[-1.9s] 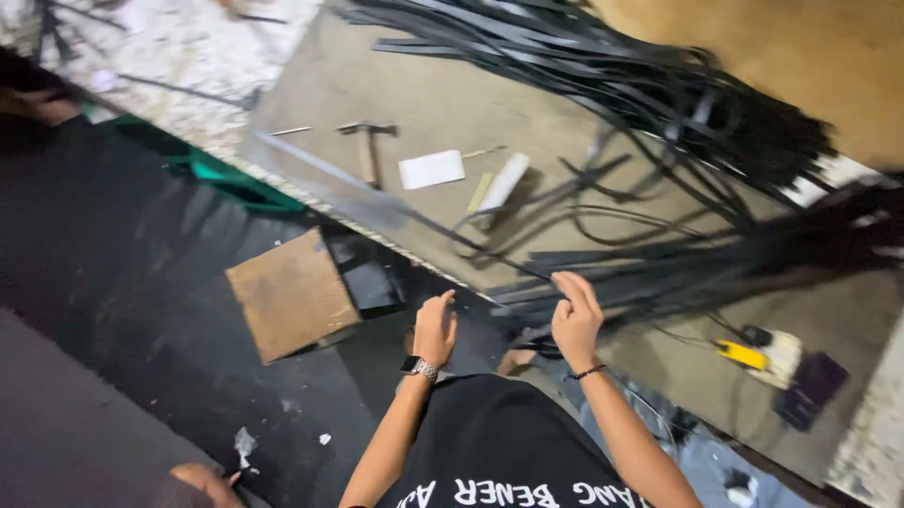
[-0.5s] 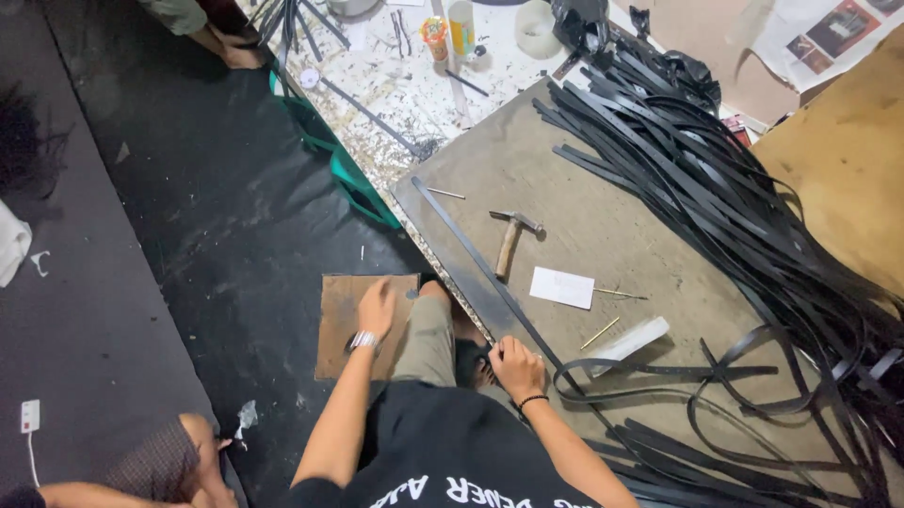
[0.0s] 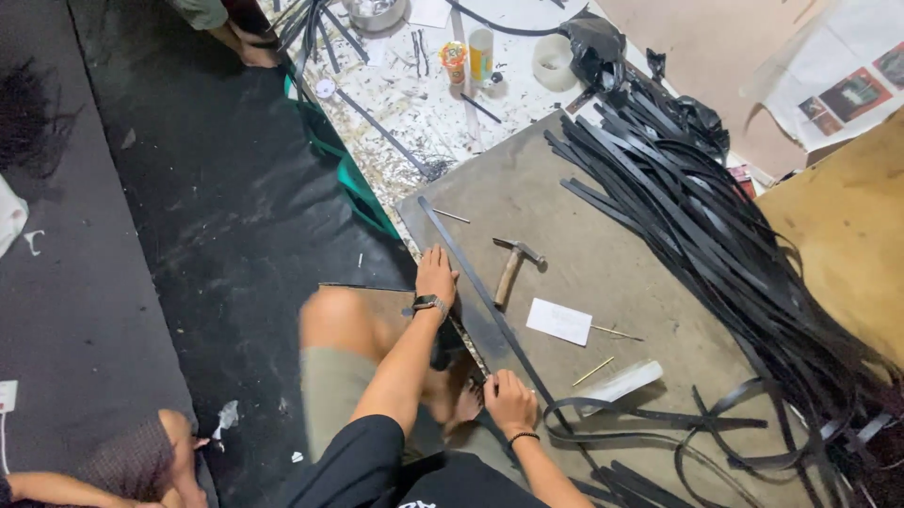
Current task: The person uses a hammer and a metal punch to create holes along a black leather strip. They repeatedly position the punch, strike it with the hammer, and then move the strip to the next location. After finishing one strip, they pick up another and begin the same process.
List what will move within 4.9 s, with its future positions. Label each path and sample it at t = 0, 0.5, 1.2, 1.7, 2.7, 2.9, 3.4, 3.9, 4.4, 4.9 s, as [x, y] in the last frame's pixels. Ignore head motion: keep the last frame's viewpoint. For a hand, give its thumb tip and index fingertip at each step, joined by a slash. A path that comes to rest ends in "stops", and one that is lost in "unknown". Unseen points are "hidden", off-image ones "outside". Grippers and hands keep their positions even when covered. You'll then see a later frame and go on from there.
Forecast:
black leather strip: [514, 344] [514, 344] [514, 344] [514, 344] [495, 328] [494, 326] [506, 347] [491, 324] stops
left hand: [457, 270]/[443, 248] [434, 238]/[440, 232] [433, 203]/[438, 203] [433, 204]/[437, 201] [436, 208]/[440, 206] [435, 205]/[439, 204] [437, 210]/[441, 206] [436, 212]/[440, 205] [436, 219]/[439, 211] [438, 220]/[439, 212]
right hand: [493, 374]/[498, 386] [498, 373]/[502, 385] [497, 390]/[504, 405] [502, 364]/[498, 385] [440, 264]/[443, 252] [444, 264]/[451, 256] [461, 297]/[470, 290] [446, 257]/[451, 253] stops

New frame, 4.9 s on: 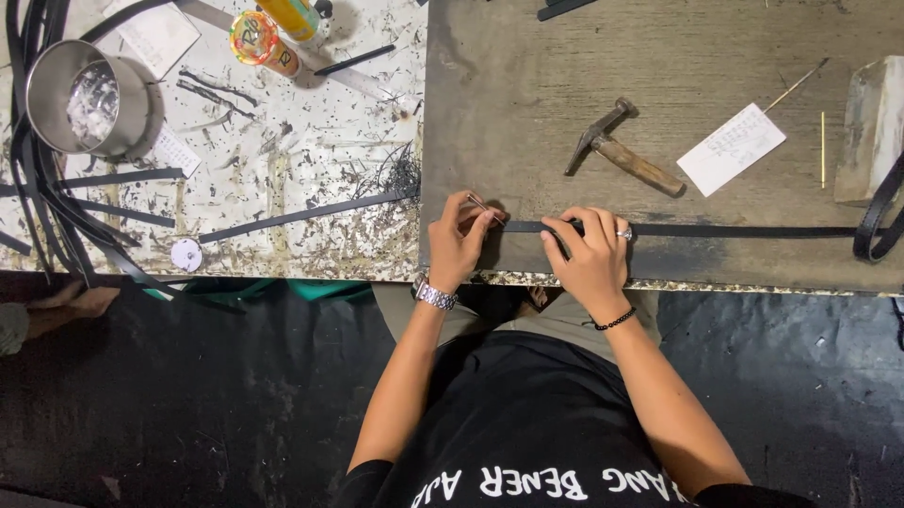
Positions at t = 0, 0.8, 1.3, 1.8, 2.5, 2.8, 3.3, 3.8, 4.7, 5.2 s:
wooden-handled hammer: [627, 157] [621, 155] [545, 232] [571, 226] [560, 193] [562, 194] [560, 194] [561, 193] [576, 223] [571, 196]
thin metal punch: [486, 209] [495, 217] [501, 217] [506, 218] [468, 207] [495, 205] [496, 208] [500, 211] [527, 216] [520, 214]
left hand: [487, 209]/[477, 199] [501, 221]/[507, 219] [496, 223]/[507, 220] [499, 224]/[508, 217] [457, 197]/[463, 200] [503, 205]/[507, 210] [505, 207]/[508, 210] [511, 213]/[509, 218] [512, 224]/[525, 215] [517, 219]/[521, 213]
right hand: [543, 227]/[545, 222] [625, 171]/[641, 155] [545, 259]/[562, 246] [571, 254]/[582, 245] [536, 224]/[580, 198] [535, 222]/[579, 197] [537, 224]/[578, 201] [542, 221]/[577, 203] [572, 254]/[588, 254] [548, 223]/[585, 215]

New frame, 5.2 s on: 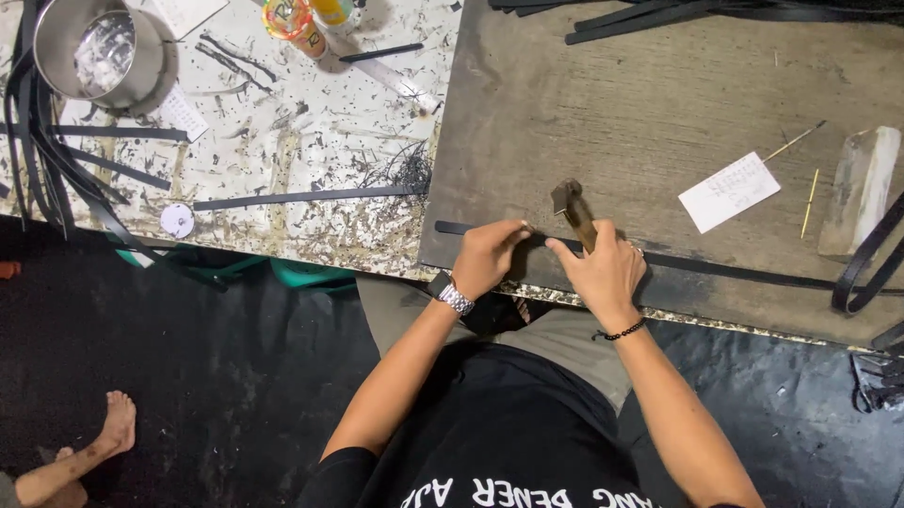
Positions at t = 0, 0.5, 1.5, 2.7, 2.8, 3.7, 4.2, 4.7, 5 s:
wooden-handled hammer: [578, 216] [577, 216] [585, 216] [612, 251] [605, 261] [605, 220] [597, 222] stops
left hand: [523, 231]/[527, 226] [529, 220]/[532, 220] [536, 233]/[535, 231] [539, 235]/[541, 231] [536, 236]/[542, 232] [535, 237]/[541, 235] [514, 199]/[519, 209] [545, 221]/[546, 222] [544, 223]/[546, 223]
right hand: [552, 239]/[588, 236] [551, 239]/[587, 235] [574, 232]/[591, 236] [600, 266]/[607, 281] [597, 276]/[602, 279] [578, 241]/[613, 239] stops

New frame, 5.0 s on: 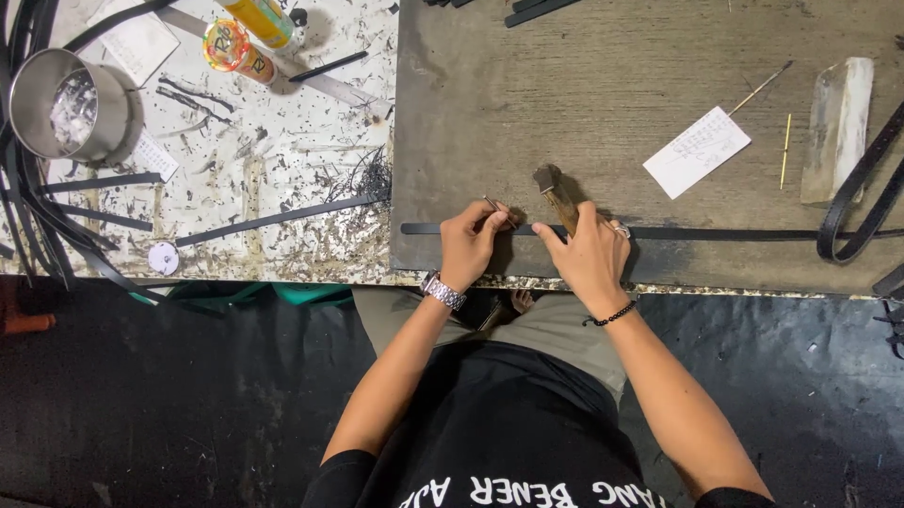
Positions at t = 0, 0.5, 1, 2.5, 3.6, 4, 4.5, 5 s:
wooden-handled hammer: [559, 200] [560, 200] [578, 204] [582, 201] [575, 203] [575, 204] [603, 241] [607, 233]
thin metal punch: [494, 209] [495, 210] [519, 217] [499, 215] [509, 211] [516, 212] [529, 217] [541, 222]
left hand: [504, 210]/[507, 211] [504, 210]/[505, 211] [509, 225]/[517, 221] [482, 200]/[493, 209] [517, 214]/[520, 214] [519, 220]/[522, 220] [523, 225]/[533, 226] [521, 226]/[535, 223]
right hand: [538, 223]/[577, 215] [538, 226]/[576, 218] [567, 228]/[585, 231] [558, 230]/[600, 216] [559, 228]/[599, 214] [557, 230]/[598, 214] [590, 263]/[605, 243] [605, 263]/[617, 262]

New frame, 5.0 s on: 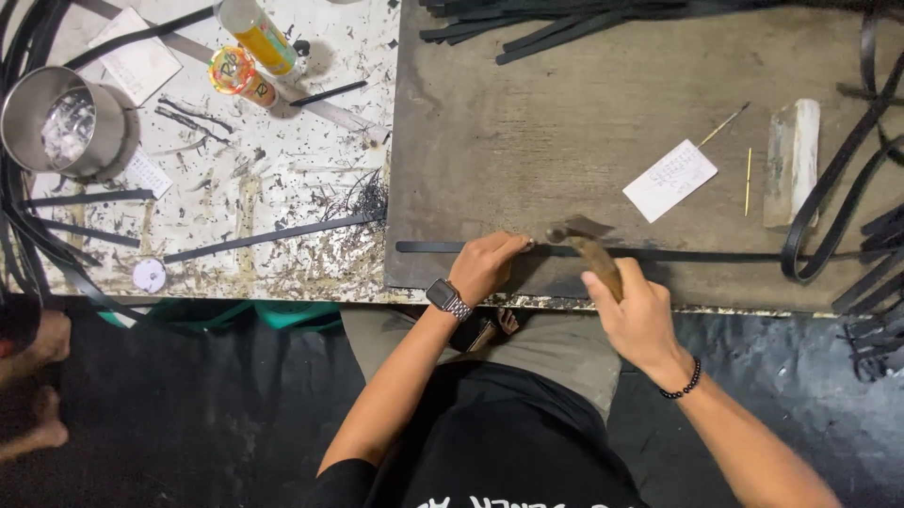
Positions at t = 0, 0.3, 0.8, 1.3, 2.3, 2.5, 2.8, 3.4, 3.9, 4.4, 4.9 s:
wooden-handled hammer: [593, 253] [588, 215] [580, 218] [580, 220] [601, 257] [678, 318] [629, 225] [598, 220] [596, 220] [596, 222] [601, 256]
thin metal punch: [531, 243] [529, 241] [521, 231] [523, 231] [542, 242] [542, 240] [542, 238] [535, 232] [537, 230] [537, 229] [524, 223]
black leather strip: [641, 254] [641, 254] [652, 251] [645, 253] [645, 253] [645, 253] [645, 253] [660, 253] stops
left hand: [512, 246]/[525, 244] [518, 246]/[526, 243] [527, 228]/[527, 232] [529, 230]/[531, 233] [528, 246]/[536, 247] [527, 246]/[537, 244] [528, 243]/[540, 241] [536, 230]/[539, 235] [541, 229]/[545, 231] [539, 234]/[546, 234] [538, 242]/[549, 245]
right hand: [592, 281]/[603, 280] [561, 241]/[597, 242] [557, 244]/[595, 237] [559, 242]/[594, 233] [594, 278]/[613, 277] [610, 283]/[618, 280] [607, 251]/[626, 256] [570, 244]/[609, 238] [568, 244]/[606, 238] [570, 244]/[605, 243] [596, 279]/[616, 285]

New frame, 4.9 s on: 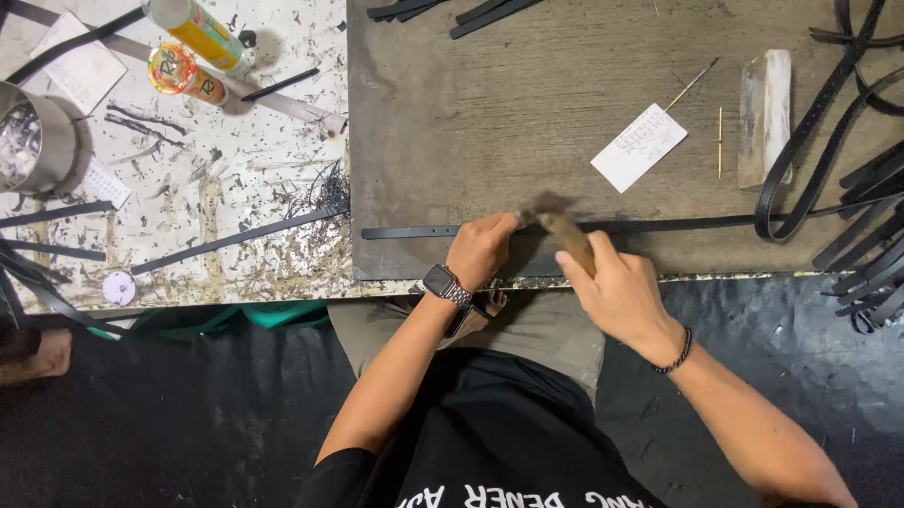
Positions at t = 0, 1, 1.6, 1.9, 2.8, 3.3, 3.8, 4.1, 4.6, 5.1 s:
wooden-handled hammer: [568, 234] [572, 194] [570, 199] [572, 199] [633, 251] [587, 232] [595, 195] stops
thin metal punch: [489, 206] [462, 197] [518, 209] [517, 210] [541, 214] [539, 216] [516, 207] [539, 204] stops
left hand: [507, 224]/[518, 226] [451, 196]/[460, 193] [526, 208]/[529, 210] [524, 210]/[528, 212] [524, 223]/[538, 218] [521, 224]/[537, 219] [520, 208]/[526, 212] [546, 205]/[543, 212] [544, 206]/[544, 212] [544, 212]/[549, 215]
right hand: [563, 259]/[585, 263] [549, 225]/[588, 211] [549, 223]/[585, 214] [550, 224]/[585, 214] [604, 255]/[604, 280] [587, 257]/[605, 272] [569, 219]/[609, 210] stops

